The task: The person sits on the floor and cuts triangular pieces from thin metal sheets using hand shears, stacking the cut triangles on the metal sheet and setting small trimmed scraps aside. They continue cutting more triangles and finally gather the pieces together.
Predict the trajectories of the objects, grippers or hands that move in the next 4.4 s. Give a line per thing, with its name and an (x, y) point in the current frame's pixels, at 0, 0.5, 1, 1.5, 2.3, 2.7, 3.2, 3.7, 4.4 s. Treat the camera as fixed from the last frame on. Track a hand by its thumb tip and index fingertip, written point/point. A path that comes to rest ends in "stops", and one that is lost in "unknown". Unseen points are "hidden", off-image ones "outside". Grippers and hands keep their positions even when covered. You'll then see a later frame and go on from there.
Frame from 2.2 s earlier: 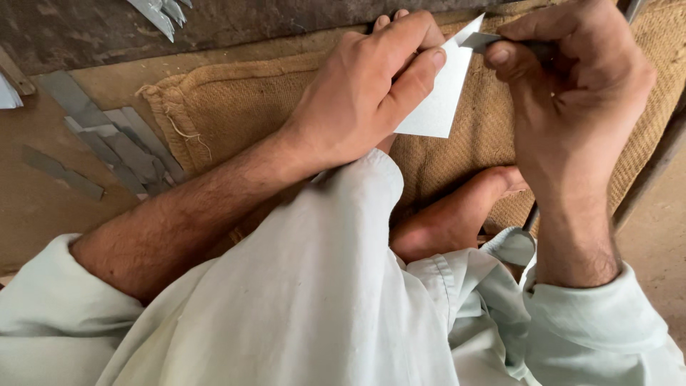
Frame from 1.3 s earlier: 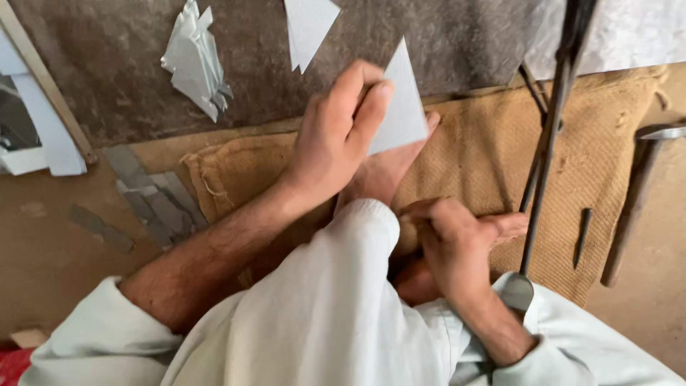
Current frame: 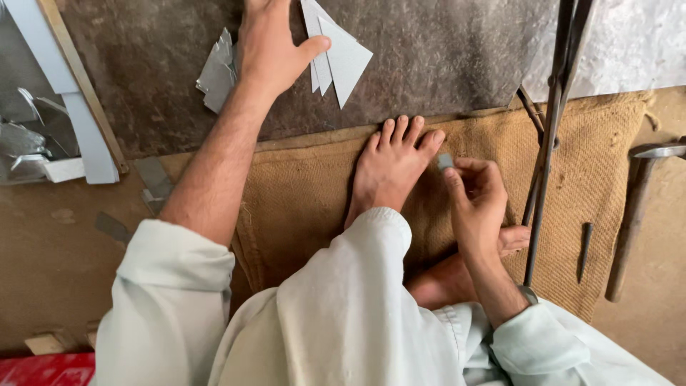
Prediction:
triangular metal sheet pieces: (339, 58) (415, 110) (429, 133) (439, 128) (462, 120) (474, 120) outside outside (555, 3)
long metal hand shears: (554, 107) (554, 107) (554, 107) (554, 107) (554, 107) (554, 107) (562, 98) (563, 96) (555, 93)
left hand: (324, 37)/outside (412, 112)/(413, 78) (427, 137)/(439, 104) (445, 134)/(448, 108) (439, 155)/(456, 71) (455, 150)/(478, 63) outside (543, 28)/outside (538, 28)/outside
right hand: (446, 172)/(458, 163) (396, 153)/(434, 86) (411, 169)/(433, 101) (417, 159)/(440, 103) (472, 156)/(490, 112) (486, 151)/(501, 112) (513, 206)/(552, 186) (509, 219)/(527, 196) (510, 197)/(508, 201)

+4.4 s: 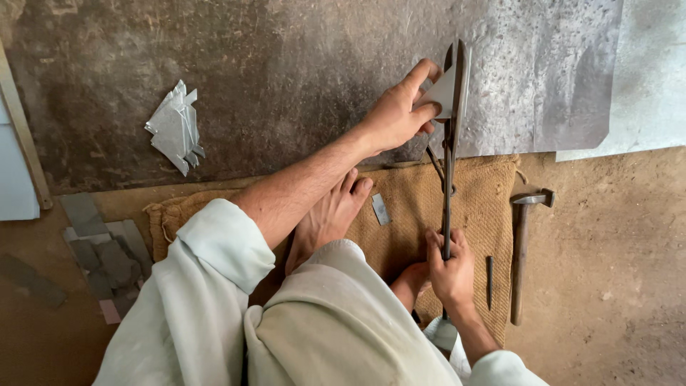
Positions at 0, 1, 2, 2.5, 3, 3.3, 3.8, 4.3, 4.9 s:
triangular metal sheet pieces: (445, 92) (468, 96) (461, 108) (465, 95) (402, 116) (350, 142) (358, 109) (363, 142) (358, 156)
left hand: (436, 108)/(438, 85) (451, 88)/(451, 75) (437, 100)/(433, 87) (441, 90)/(437, 75) (390, 134)/(375, 136) (343, 136)/(336, 131) (356, 153)/(340, 121) (361, 139)/(374, 106) (350, 152)/(360, 123)
right hand: (429, 237)/(428, 240) (438, 247)/(431, 239) (433, 240)/(426, 234) (439, 236)/(439, 229) (405, 145)/(411, 142) (368, 161)/(367, 151) (354, 123)/(358, 91) (357, 181)/(363, 137) (356, 196)/(356, 155)

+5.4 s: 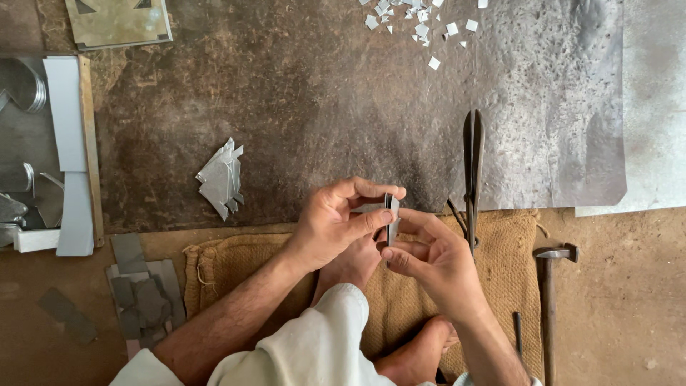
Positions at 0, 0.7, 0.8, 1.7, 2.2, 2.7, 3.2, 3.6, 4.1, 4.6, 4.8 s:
triangular metal sheet pieces: (390, 218) (393, 232) (393, 233) (389, 240) (394, 242) (397, 240) (395, 236) (390, 240) (387, 237) stops
left hand: (384, 215)/(389, 196) (385, 219)/(394, 202) (384, 218)/(395, 201) (390, 223)/(398, 206) (394, 233)/(405, 215) (386, 224)/(400, 207) (380, 220)/(394, 205) (373, 219)/(385, 208) (378, 221)/(380, 209) (382, 226)/(384, 215) (377, 220)/(377, 210)
right hand: (389, 253)/(394, 213) (398, 268)/(397, 224) (404, 264)/(400, 228) (397, 259)/(388, 239) (398, 267)/(397, 236) (407, 256)/(411, 234) (408, 257)/(420, 225) (394, 269)/(405, 241) (391, 255)/(415, 213) (389, 257)/(396, 214) (397, 258)/(401, 215)

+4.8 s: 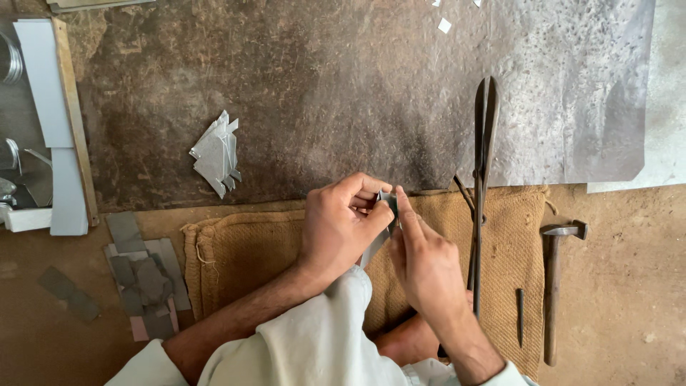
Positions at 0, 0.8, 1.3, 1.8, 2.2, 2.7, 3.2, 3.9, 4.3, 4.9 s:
triangular metal sheet pieces: (385, 214) (391, 203) (392, 211) (391, 215) (396, 197) (388, 184) (438, 111) (462, 116) (463, 116) (472, 114)
left hand: (381, 196)/(380, 186) (380, 191)/(386, 164) (388, 209)/(396, 182) (390, 220)/(402, 188) (391, 201)/(389, 160) (380, 181)/(379, 157) (431, 110)/(428, 80) (463, 118)/(460, 94) (461, 119)/(458, 95) (467, 114)/(473, 79)
right hand: (401, 235)/(406, 191) (378, 235)/(393, 186) (380, 247)/(401, 194) (384, 250)/(403, 198) (393, 219)/(419, 185) (402, 223)/(412, 198) (449, 246)/(492, 226) (469, 278)/(464, 264) (452, 274)/(453, 272) (462, 268)/(458, 265)

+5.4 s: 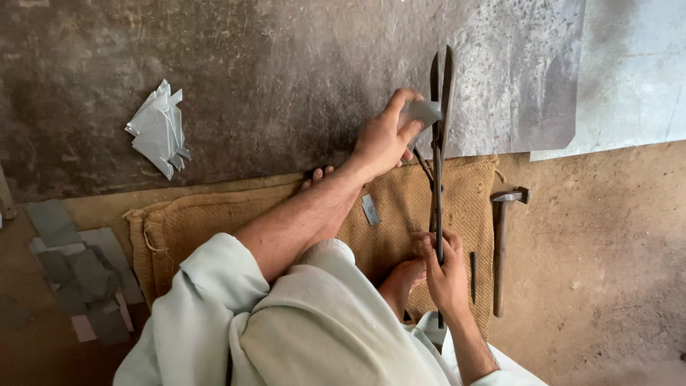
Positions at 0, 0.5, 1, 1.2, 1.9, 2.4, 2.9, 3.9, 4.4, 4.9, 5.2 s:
triangular metal sheet pieces: (422, 113) (418, 108) (415, 110) (411, 114) (453, 83) (455, 83) (452, 84) (430, 197) (433, 221) (424, 126) (412, 101)
left hand: (420, 124)/(421, 99) (417, 121)/(416, 99) (413, 121)/(417, 98) (397, 121)/(405, 95) (429, 103)/(433, 80) (427, 103)/(434, 81) (422, 101)/(432, 79) (398, 157)/(404, 157) (430, 131)/(431, 77) (413, 126)/(421, 106) (411, 100)/(419, 78)
right hand: (424, 240)/(417, 236) (421, 230)/(415, 235) (422, 233)/(419, 225) (424, 232)/(421, 224) (429, 240)/(440, 221) (425, 234)/(430, 225) (418, 236)/(423, 228) (454, 223)/(435, 216) (452, 217)/(454, 210) (434, 207)/(451, 198) (424, 244)/(431, 244)

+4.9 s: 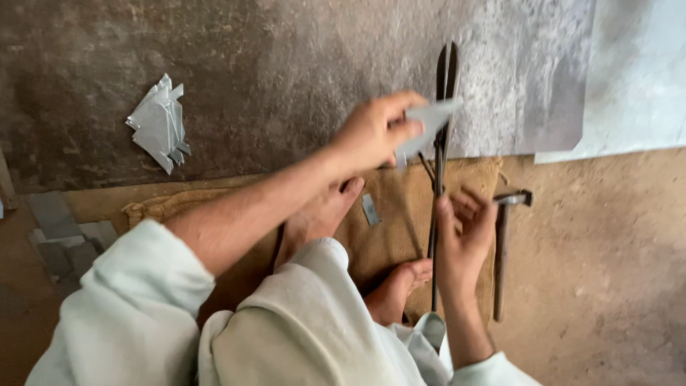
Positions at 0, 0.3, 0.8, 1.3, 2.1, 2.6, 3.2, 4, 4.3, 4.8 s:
triangular metal sheet pieces: (427, 124) (415, 99) (417, 123) (415, 130) (410, 93) outside (175, 102) hidden hidden hidden
small rectangular metal template: (370, 208) (370, 208) (370, 208) (370, 208) (370, 208) (370, 208) (370, 208) (370, 180) (340, 111) (344, 107)
pile of notched metal triangles: (159, 123) (159, 123) (159, 123) (159, 123) (159, 123) (159, 123) (159, 123) (173, 119) (207, 108) (277, 129)
left hand: (415, 124)/(424, 105) (414, 98)/(423, 76) (418, 121)/(426, 103) (415, 133)/(419, 112) (401, 89)/(394, 69) (400, 11)/outside (171, 124)/(175, 126) (183, 134)/(147, 106) (211, 122)/(185, 98) (274, 150)/(237, 103)
right hand: (436, 207)/(453, 199) (424, 245)/(432, 245) (413, 232)/(415, 243) (416, 228)/(416, 231) (428, 229)/(444, 215) (423, 229)/(440, 216) (362, 230)/(372, 219) (372, 187)/(378, 179) (337, 132)/(345, 104) (299, 149)/(290, 109)

